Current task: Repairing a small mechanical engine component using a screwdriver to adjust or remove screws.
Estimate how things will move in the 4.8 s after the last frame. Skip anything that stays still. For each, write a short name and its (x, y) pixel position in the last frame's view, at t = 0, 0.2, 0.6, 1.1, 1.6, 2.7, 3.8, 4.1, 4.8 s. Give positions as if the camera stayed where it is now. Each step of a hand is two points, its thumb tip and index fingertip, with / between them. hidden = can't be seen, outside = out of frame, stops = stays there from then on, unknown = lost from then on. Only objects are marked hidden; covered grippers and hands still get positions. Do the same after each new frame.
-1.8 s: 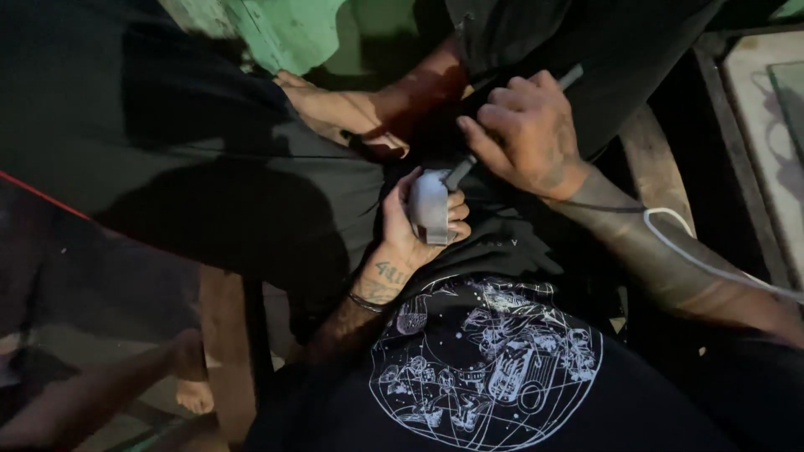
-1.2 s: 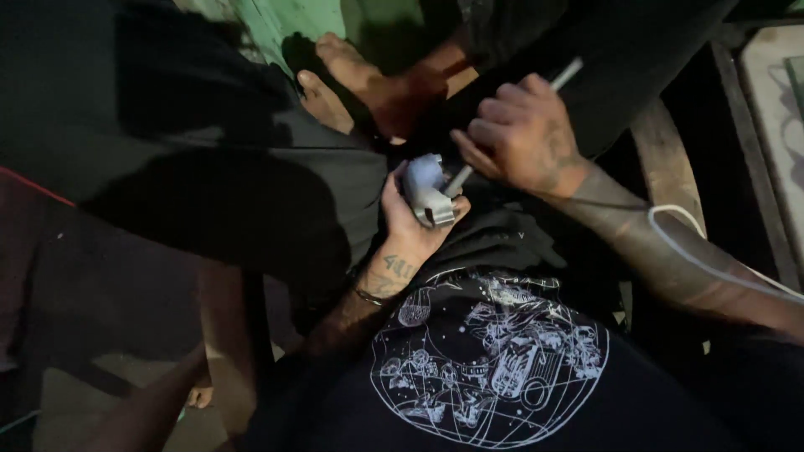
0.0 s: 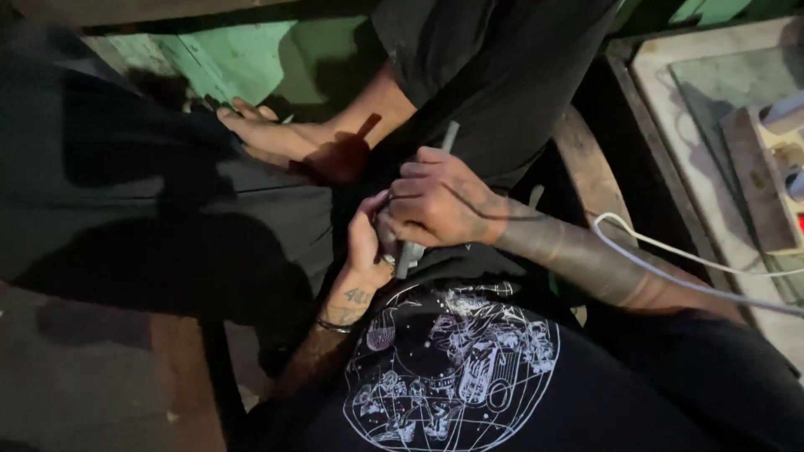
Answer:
silver metal engine component: (396, 239) (402, 235) (405, 238) stops
long thin gray metal tool: (427, 200) (454, 153) (443, 180) (432, 200) (451, 161) (441, 197) (445, 193) (441, 200) (449, 183)
left hand: (382, 194)/(390, 206) (390, 196)/(405, 203) (388, 196)/(398, 202) (386, 195)/(402, 202) (388, 193)/(411, 198) (389, 199)/(409, 209) (395, 201)/(408, 202) (390, 199)/(413, 213) (389, 195)/(415, 199)
right hand: (377, 228)/(411, 221) (403, 163)/(438, 165) (395, 188)/(431, 192) (386, 210)/(422, 210) (400, 169)/(437, 172) (393, 209)/(432, 209) (396, 212)/(425, 209) (393, 212)/(434, 213) (401, 194)/(437, 198)

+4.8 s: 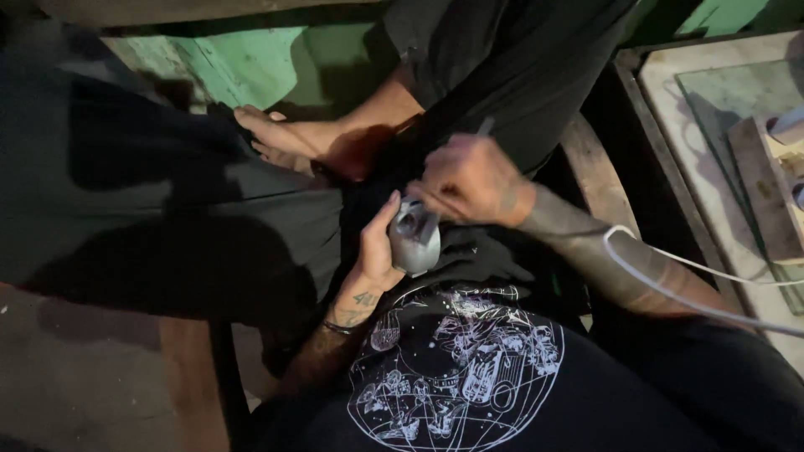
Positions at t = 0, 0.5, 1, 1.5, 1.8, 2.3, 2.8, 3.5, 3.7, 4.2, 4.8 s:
long thin gray metal tool: (456, 180) (458, 181) (458, 178) (454, 188) (461, 171) (445, 206) (459, 167) (474, 164) (457, 202) (477, 162) (470, 162)
left hand: (394, 193)/(420, 197) (395, 191)/(413, 200) (394, 192)/(420, 199) (396, 190)/(413, 201) (394, 192)/(418, 197) (392, 194)/(415, 198) (390, 189)/(416, 195) (396, 191)/(420, 198) (397, 193)/(420, 198) (399, 198)/(432, 200) (386, 214)/(405, 204)
right hand: (408, 190)/(443, 195) (410, 193)/(443, 199) (415, 188)/(440, 192) (407, 193)/(441, 199) (413, 180)/(445, 181) (399, 223)/(413, 211) (410, 178)/(426, 155) (414, 195)/(406, 100) (400, 244)/(376, 154) (423, 171)/(412, 106) (414, 171)/(430, 167)

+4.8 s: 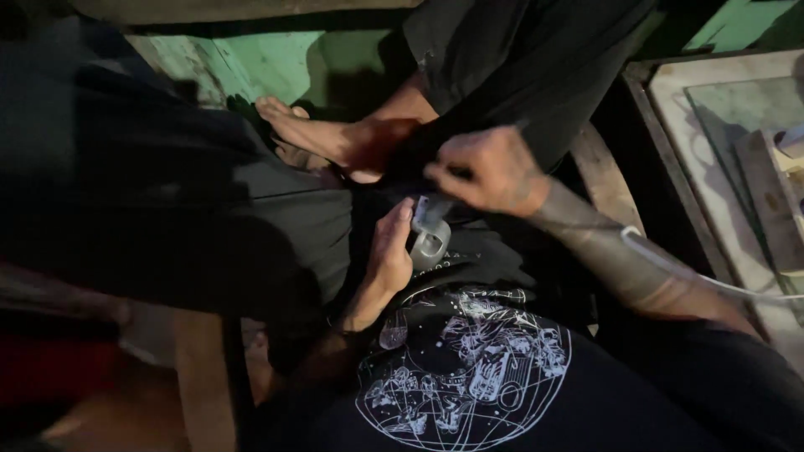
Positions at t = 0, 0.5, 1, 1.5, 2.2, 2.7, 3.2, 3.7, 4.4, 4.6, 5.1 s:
silver metal engine component: (430, 235) (432, 243) (429, 246) (418, 232) (394, 230) (401, 225) (403, 226) (404, 218) stops
long thin gray metal tool: (484, 168) (490, 165) (467, 197) (474, 183) (486, 167) (464, 191) (449, 187) (484, 136) (462, 150) (451, 176) (468, 162)
left hand: (398, 216)/(416, 208) (408, 217)/(425, 237) (396, 224)/(416, 215) (394, 222)/(401, 202) (384, 204)/(400, 197) (377, 185)/(398, 191) (380, 187)/(398, 192) (384, 193)/(400, 195) (387, 187)/(402, 186) (391, 184)/(400, 173) (381, 178)/(400, 182)
right hand: (429, 175)/(444, 172) (439, 165)/(467, 170) (416, 218)/(441, 212) (426, 182)/(459, 187) (435, 158)/(464, 167) (415, 206)/(452, 207) (408, 211)/(439, 202) (438, 146)/(477, 145) (417, 214)/(454, 160) (408, 243)/(434, 188) (421, 189)/(461, 169)

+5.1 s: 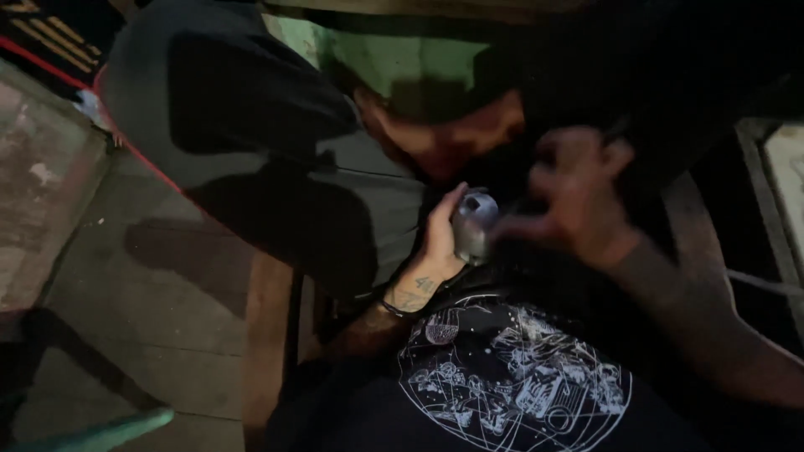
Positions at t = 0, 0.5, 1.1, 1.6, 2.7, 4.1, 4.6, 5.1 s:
silver metal engine component: (474, 225) (476, 225) (474, 229) (475, 230) (470, 224) (484, 247) (481, 240) (476, 244)
long thin gray metal tool: (559, 180) (559, 173) (534, 192) (547, 176) (528, 200) (547, 181) (573, 165) (560, 169)
left hand: (460, 181)/(476, 189) (469, 181)/(484, 193) (467, 183)/(480, 201) (467, 184)/(481, 199) (460, 193)/(467, 182) (463, 217)/(480, 206) (463, 213)/(483, 201) (461, 210)/(489, 210)
right hand: (506, 197)/(548, 186) (499, 225)/(543, 194) (478, 245)/(525, 214) (480, 216)/(538, 198) (473, 219)/(503, 212) (492, 190)/(524, 199) (522, 157)/(552, 177) (511, 163)/(543, 182)

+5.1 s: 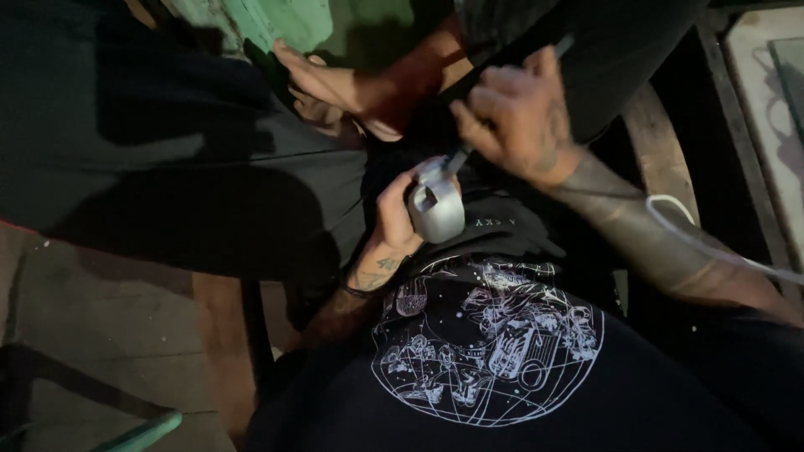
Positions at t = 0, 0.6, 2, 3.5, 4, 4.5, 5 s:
silver metal engine component: (436, 202) (454, 210) (457, 205) (459, 215) stops
long thin gray metal tool: (507, 107) (504, 133) (528, 106) (513, 121) (516, 127) (523, 111) (504, 133)
left hand: (413, 168)/(443, 163) (425, 188)/(441, 170) (432, 191)/(442, 170) (440, 187)/(462, 172) (441, 186)/(463, 181) (437, 187)/(452, 174) (440, 184)/(462, 177)
right hand: (453, 109)/(492, 124) (449, 138)/(485, 153) (473, 104)/(503, 119) (454, 137)/(478, 145) (454, 147)/(473, 155) (474, 111)/(492, 127) (451, 145)/(481, 159)

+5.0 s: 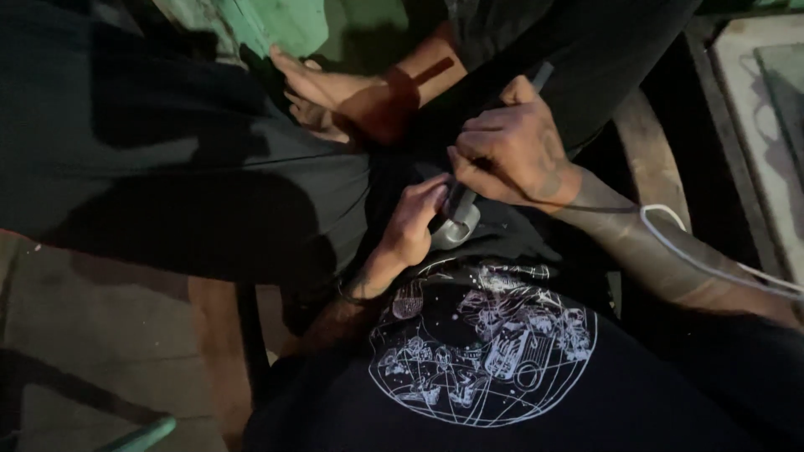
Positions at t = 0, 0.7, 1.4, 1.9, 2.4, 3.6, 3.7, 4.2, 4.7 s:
silver metal engine component: (455, 220) (456, 221) (455, 220) (457, 221) (455, 221) (428, 169) (428, 168) (445, 154) (438, 174)
long thin gray metal tool: (498, 141) (501, 138) (510, 127) (490, 157) (518, 121) (463, 205) (464, 203) (491, 165) (493, 188)
left hand: (436, 191)/(458, 184) (440, 205)/(451, 186) (436, 191)/(457, 180) (442, 191)/(453, 210) (437, 190)/(457, 206) (450, 182)/(423, 165) (447, 179)/(427, 162) (466, 215)/(414, 135) (470, 215)/(416, 156)
right hand: (446, 152)/(476, 166) (449, 151)/(476, 163) (474, 122)/(486, 158) (438, 168)/(478, 181) (463, 117)/(500, 139) (444, 190)/(435, 158) (449, 189)/(435, 163) (476, 162)/(454, 147) (465, 176)/(442, 157)

